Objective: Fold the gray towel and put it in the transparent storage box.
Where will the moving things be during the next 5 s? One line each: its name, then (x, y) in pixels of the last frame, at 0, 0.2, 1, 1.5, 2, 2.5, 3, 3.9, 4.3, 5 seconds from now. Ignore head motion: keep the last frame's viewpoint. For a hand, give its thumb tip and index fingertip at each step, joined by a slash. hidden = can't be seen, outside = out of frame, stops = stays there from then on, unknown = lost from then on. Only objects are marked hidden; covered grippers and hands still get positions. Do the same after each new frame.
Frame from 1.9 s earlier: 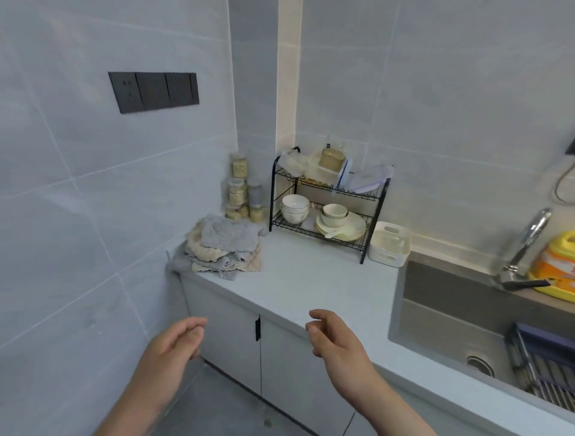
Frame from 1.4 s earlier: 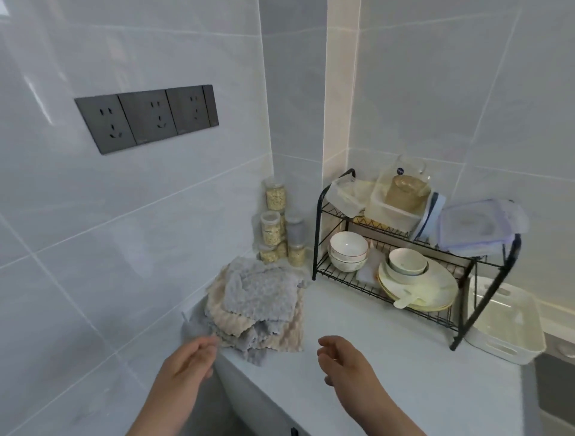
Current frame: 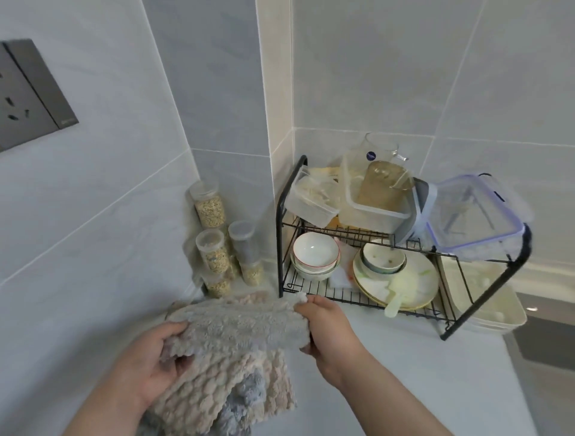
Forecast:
gray textured towel: (239, 327) (294, 336) (428, 433) (408, 428) (397, 414) outside outside outside outside (407, 426)
left hand: (192, 329)/(197, 323) (234, 325)/(233, 310) outside/(345, 409) outside/(370, 393) (346, 326)/(348, 327) outside outside outside/(425, 411) (346, 428)/(329, 391) (347, 425)/(336, 388)
right hand: (294, 312)/(294, 312) (369, 331)/(366, 328) outside outside/(448, 415) (462, 362)/(456, 356) outside outside outside (517, 432)/(531, 398) (447, 422)/(437, 414)

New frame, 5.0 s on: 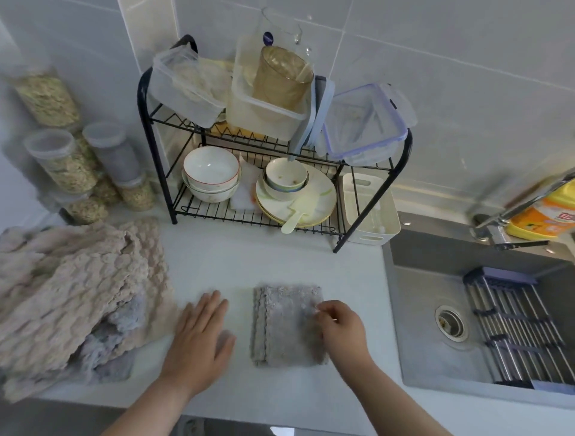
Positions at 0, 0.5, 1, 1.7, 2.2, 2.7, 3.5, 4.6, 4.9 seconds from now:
gray textured towel: (288, 325) (304, 325) (318, 346) (263, 371) (278, 362) outside hidden outside outside
left hand: (233, 333)/(227, 303) (294, 334)/(276, 286) (313, 341)/(312, 313) (242, 344)/(236, 318) (233, 378)/(253, 309) outside unknown
right hand: (323, 316)/(315, 311) (321, 339)/(322, 337) (364, 329)/(334, 323) (300, 334)/(299, 347) (312, 381)/(333, 345) outside unknown

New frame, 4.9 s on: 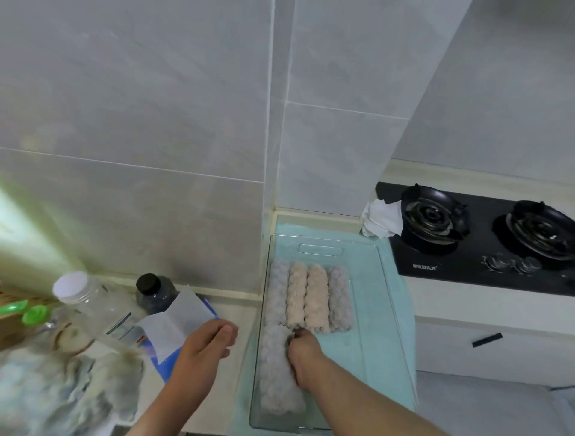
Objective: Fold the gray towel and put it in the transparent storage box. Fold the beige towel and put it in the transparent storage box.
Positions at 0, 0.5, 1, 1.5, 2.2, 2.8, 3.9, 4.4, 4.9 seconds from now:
left hand: (225, 328)/(238, 334) (246, 352)/(263, 335) (227, 355)/(254, 336) (192, 313)/(215, 302) unknown
right hand: (287, 340)/(283, 341) (283, 342)/(264, 359) (282, 347)/(277, 365) (311, 328)/(310, 329) outside unknown

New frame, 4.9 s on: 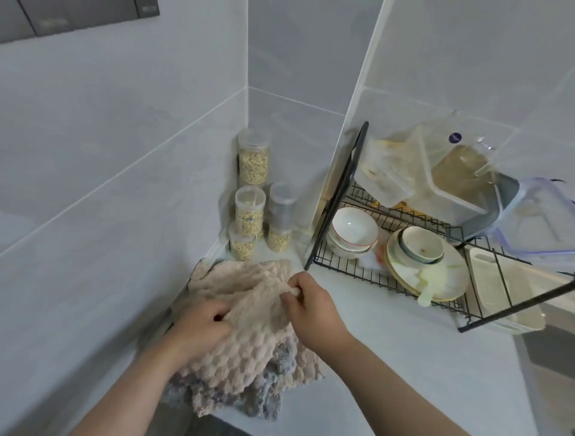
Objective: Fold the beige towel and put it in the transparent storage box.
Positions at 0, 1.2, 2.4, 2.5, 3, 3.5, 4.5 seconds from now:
beige textured towel: (247, 322) (478, 324) (402, 409) (407, 410) (417, 416) outside (460, 420)
left hand: (227, 330)/(224, 330) (442, 269)/(451, 274) (369, 320)/(366, 316) (373, 319)/(373, 317) (376, 343)/(382, 346) outside outside/(445, 378)
right hand: (283, 292)/(286, 295) outside (476, 364)/(474, 363) (495, 365)/(487, 362) (493, 370)/(486, 366) outside outside

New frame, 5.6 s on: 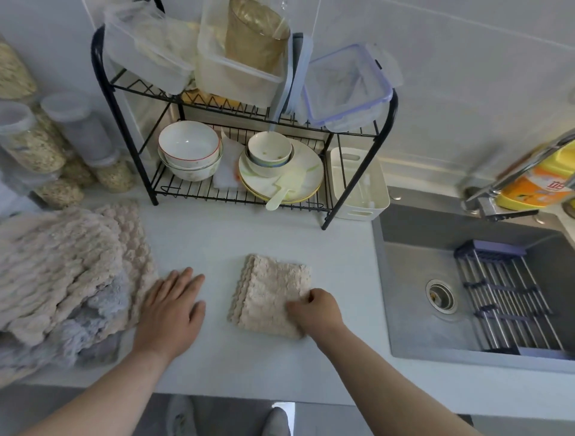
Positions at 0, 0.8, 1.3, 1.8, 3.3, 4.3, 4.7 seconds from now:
beige textured towel: (271, 296) (294, 314) (252, 272) (229, 253) hidden outside outside
left hand: (198, 303)/(198, 282) (267, 303)/(276, 289) (218, 273)/(232, 251) (209, 259)/(209, 218) outside outside outside
right hand: (293, 306)/(301, 306) (336, 279)/(315, 274) (283, 288)/(275, 253) (251, 276)/(262, 245) unknown

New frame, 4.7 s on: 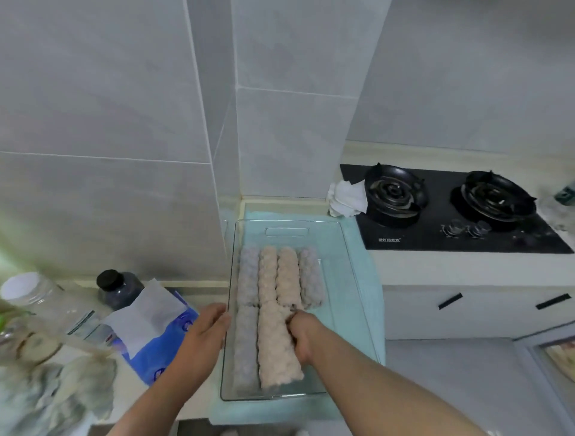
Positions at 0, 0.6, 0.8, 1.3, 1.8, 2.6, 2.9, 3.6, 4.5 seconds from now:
beige textured towel: (278, 346) (274, 355) (264, 353) (273, 354) (279, 348) (279, 348) hidden hidden hidden
left hand: (227, 313)/(237, 314) (218, 309)/(231, 310) (217, 304)/(233, 312) (213, 294)/(223, 297) (205, 303)/(217, 303) unknown
right hand: (284, 315)/(273, 318) (280, 317)/(269, 334) (272, 317)/(254, 339) (276, 305)/(263, 333) (290, 289)/(282, 290) unknown

